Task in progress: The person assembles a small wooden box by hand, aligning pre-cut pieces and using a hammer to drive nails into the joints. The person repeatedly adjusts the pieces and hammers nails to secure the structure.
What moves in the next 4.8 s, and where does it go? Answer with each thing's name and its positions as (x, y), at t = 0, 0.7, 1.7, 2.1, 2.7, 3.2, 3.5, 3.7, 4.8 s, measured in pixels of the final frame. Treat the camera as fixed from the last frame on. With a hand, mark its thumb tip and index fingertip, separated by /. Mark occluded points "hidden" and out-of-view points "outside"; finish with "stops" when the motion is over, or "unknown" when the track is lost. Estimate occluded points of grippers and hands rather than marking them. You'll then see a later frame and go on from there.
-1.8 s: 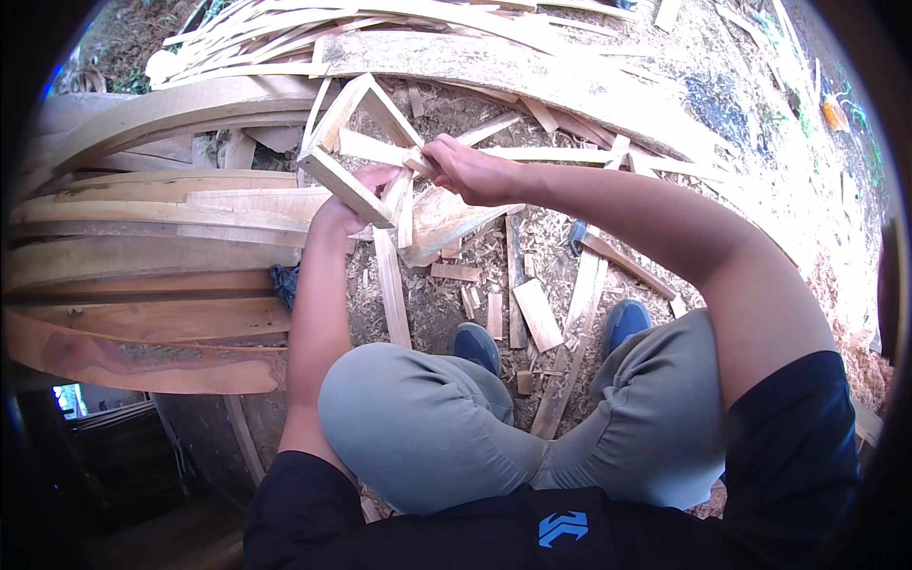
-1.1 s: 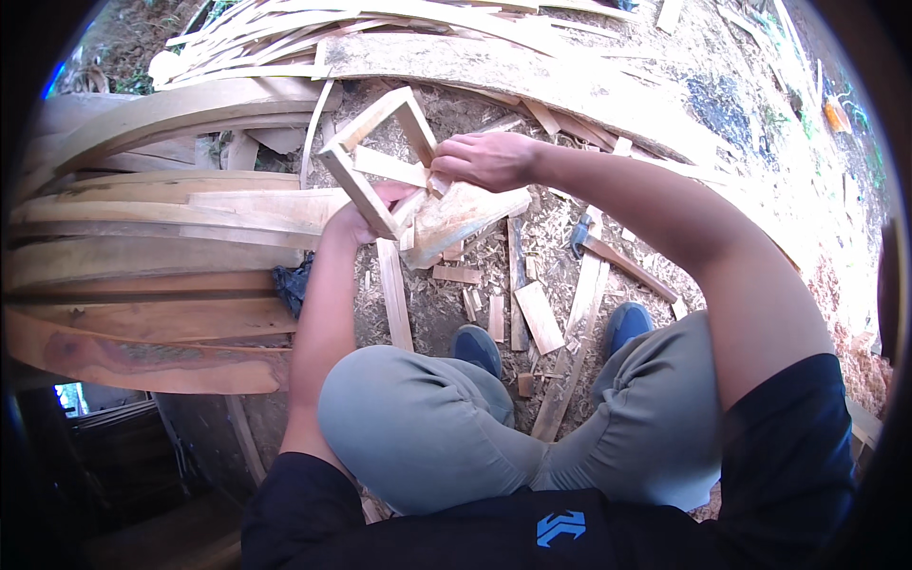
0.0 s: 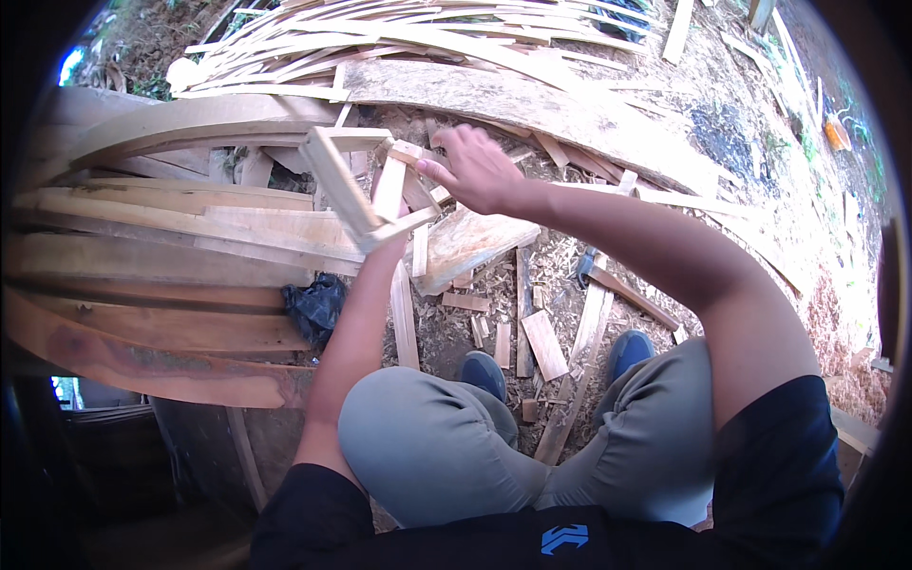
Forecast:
small wooden box frame with swivelling slat: (370, 182) (390, 192) (377, 187) (375, 179) (388, 171) (411, 163) (427, 149) (422, 154) (416, 164)
left hand: (396, 176)/(396, 166) (402, 186)/(396, 175) (392, 177)/(405, 164) (392, 162)/(408, 161) (406, 163)/(426, 161) (432, 176)/(444, 173) (436, 171)/(446, 164) (439, 167)/(450, 168) (444, 179)/(459, 197)
right hand: (417, 159)/(441, 145) (393, 193)/(405, 204) (400, 196)/(433, 149) (417, 199)/(442, 157) (449, 199)/(452, 165) (462, 186)/(469, 165) (466, 171)/(465, 145) (464, 169)/(476, 171) (477, 179)/(494, 181)

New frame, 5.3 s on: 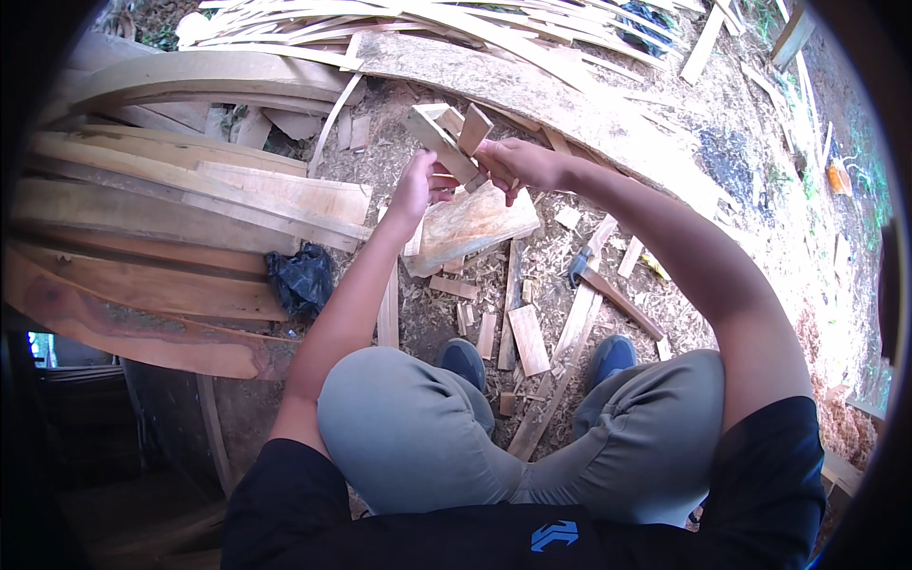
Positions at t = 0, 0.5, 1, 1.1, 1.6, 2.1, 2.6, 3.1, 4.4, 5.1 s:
small wooden box frame with swivelling slat: (452, 144) (429, 138) (415, 140) (417, 137) (420, 136) (417, 138) (411, 135) (389, 105) (404, 86) (337, 76)
left hand: (428, 144)/(449, 156) (409, 134)/(429, 143) (387, 132)/(410, 133) (389, 129)/(416, 129) (389, 126)/(418, 124) (388, 123)/(420, 123) (386, 125)/(406, 122) (389, 131)/(393, 127) (431, 125)/(420, 115) (368, 99)/(359, 95)
right hand: (477, 138)/(481, 178) (454, 135)/(469, 171) (439, 143)/(463, 165) (441, 143)/(464, 157) (443, 141)/(468, 153) (443, 143)/(460, 155) (435, 132)/(452, 151) (429, 121)/(437, 163) (441, 120)/(447, 166) (393, 98)/(387, 141)

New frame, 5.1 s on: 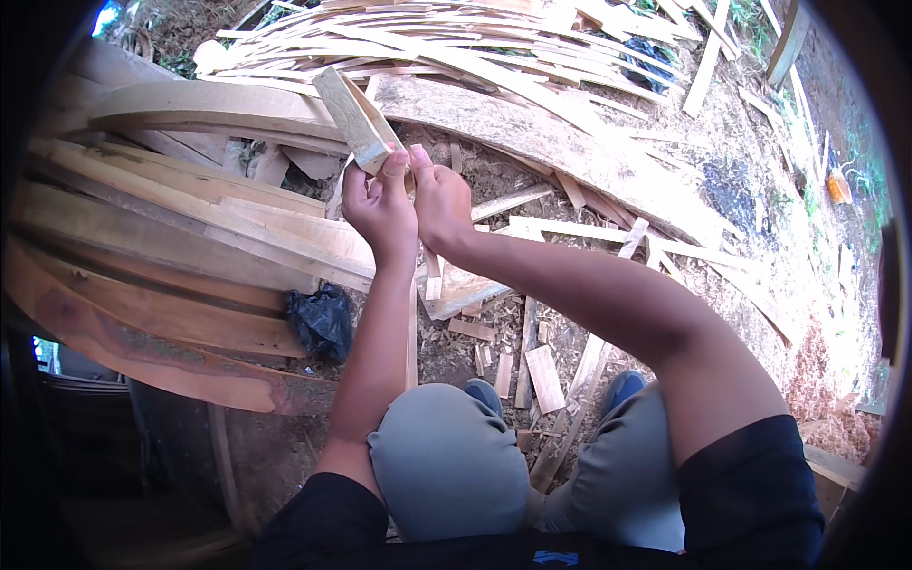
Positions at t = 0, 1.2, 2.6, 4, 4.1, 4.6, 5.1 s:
small wooden box frame with swivelling slat: (365, 124) (424, 215) (473, 229) (495, 243) stops
hammer with wooden handle: (621, 329) (621, 329) (621, 329) (621, 329) (621, 329) (624, 315) (570, 251)
left hand: (396, 150)/(387, 145) (369, 170)/(401, 185) (424, 172)/(456, 190) (517, 273)/(506, 255) (523, 275)/(513, 258) (505, 279)/(503, 255) (512, 271)/(495, 238)
right hand: (419, 148)/(411, 189) (429, 231)/(432, 212) (453, 249)/(468, 222) (606, 282)/(603, 268) (634, 320)/(633, 297) (647, 338)/(649, 321) (603, 272)/(606, 263)

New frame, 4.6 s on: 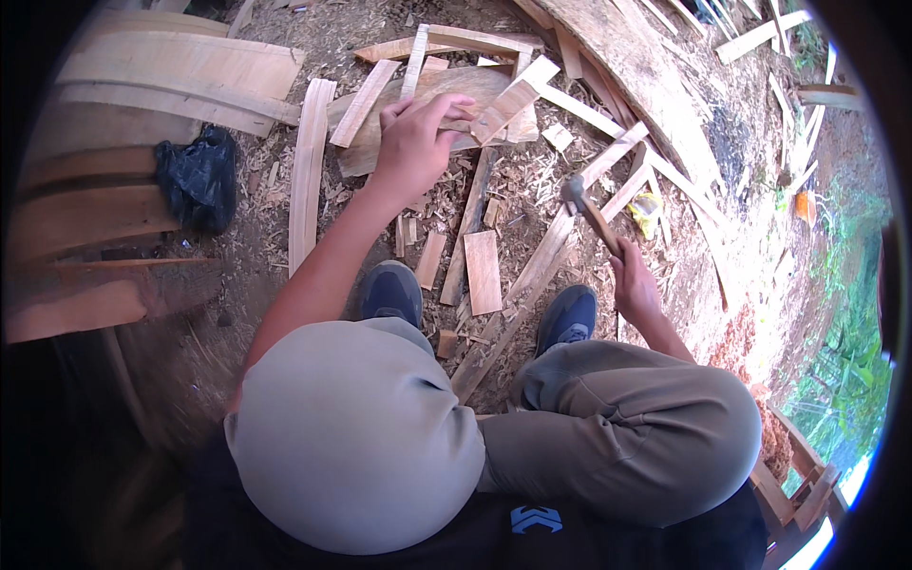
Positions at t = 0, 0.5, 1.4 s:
hammer with wooden handle: (596, 221) (582, 127) (585, 107)
left hand: (463, 134)/(469, 100) (475, 125)/(465, 75) (473, 125)/(459, 76)
right hand: (615, 256)/(621, 237) (618, 172)/(619, 160) (610, 165)/(621, 160)

